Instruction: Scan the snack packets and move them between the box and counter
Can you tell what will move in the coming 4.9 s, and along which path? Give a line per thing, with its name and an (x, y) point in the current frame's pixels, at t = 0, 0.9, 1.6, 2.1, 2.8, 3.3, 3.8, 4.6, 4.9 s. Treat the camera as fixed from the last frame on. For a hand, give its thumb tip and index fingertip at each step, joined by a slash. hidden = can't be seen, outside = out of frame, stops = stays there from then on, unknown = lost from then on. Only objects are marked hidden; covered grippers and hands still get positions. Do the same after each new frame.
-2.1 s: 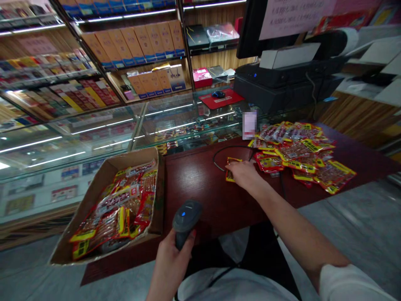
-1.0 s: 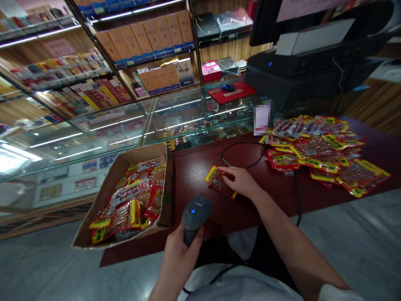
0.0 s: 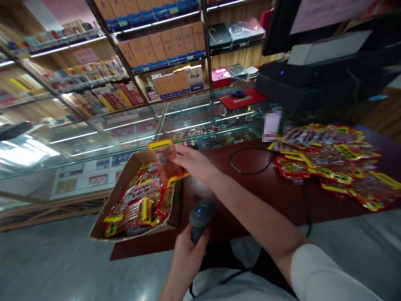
gray handheld barcode scanner: (201, 217) (203, 216) (205, 216) (206, 216) (198, 215) (210, 214) stops
small red snack packet: (293, 167) (280, 173) (227, 175) (227, 175) (149, 180) hidden hidden hidden hidden
small red snack packet: hidden hidden (287, 166) (287, 166) (287, 166) (255, 179) (244, 187) (226, 177) (228, 176)
left hand: (207, 231)/(204, 237) (211, 227)/(207, 237) (209, 229)/(208, 237) (209, 229)/(209, 235) (206, 227)/(202, 235) (216, 227)/(213, 235) (211, 228)/(208, 237) stops
right hand: (168, 160)/(165, 145) (286, 173)/(275, 167) (228, 174)/(227, 169) (227, 175)/(227, 169) (221, 164)/(212, 158) (251, 191)/(251, 178) (247, 194)/(242, 173) (228, 176)/(227, 166) (228, 175)/(227, 166)

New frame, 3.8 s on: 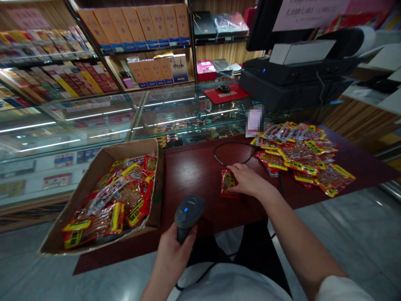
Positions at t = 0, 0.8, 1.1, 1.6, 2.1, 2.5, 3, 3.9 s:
gray handheld barcode scanner: (189, 215) (190, 215) (192, 214) (183, 214) (186, 211) (187, 214) (186, 214) (177, 221)
small red snack packet: (229, 182) (211, 173) (213, 172) (144, 157) hidden hidden hidden hidden
long yellow-ended snack packet: hidden hidden hidden hidden hidden (270, 156) (235, 167) (206, 178)
left hand: (194, 227)/(191, 236) (194, 230)/(192, 239) (194, 229)/(193, 237) (190, 228)/(187, 237) (195, 222)/(191, 232) (195, 227)/(191, 235) (192, 226)/(190, 234) (182, 238)/(180, 247)
right hand: (231, 189)/(226, 169) (212, 172)/(212, 162) (212, 171)/(212, 162) (150, 153)/(156, 139) (263, 164)/(266, 151) (262, 165)/(258, 158) (245, 171)/(238, 159) (210, 171)/(202, 171)

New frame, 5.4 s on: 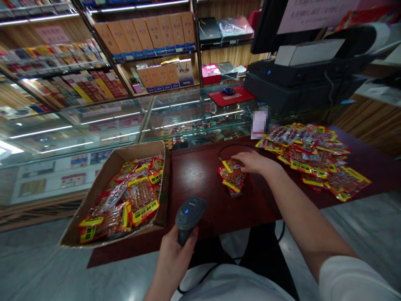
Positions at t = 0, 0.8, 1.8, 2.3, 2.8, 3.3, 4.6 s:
long yellow-ended snack packet: (234, 166) (218, 182) (142, 198) stops
long yellow-ended snack packet: (234, 179) (234, 179) (234, 179) (235, 178) (223, 178) hidden (120, 180)
left hand: (197, 229)/(193, 237) (192, 236)/(193, 242) (192, 234)/(190, 244) (200, 228)/(198, 237) (196, 232)/(195, 240) (195, 232)/(195, 241) (201, 228)/(200, 236)
right hand: (242, 168)/(230, 158) (219, 174)/(214, 175) (167, 155)/(162, 147) (248, 176)/(229, 167) (224, 178)/(221, 174) unknown

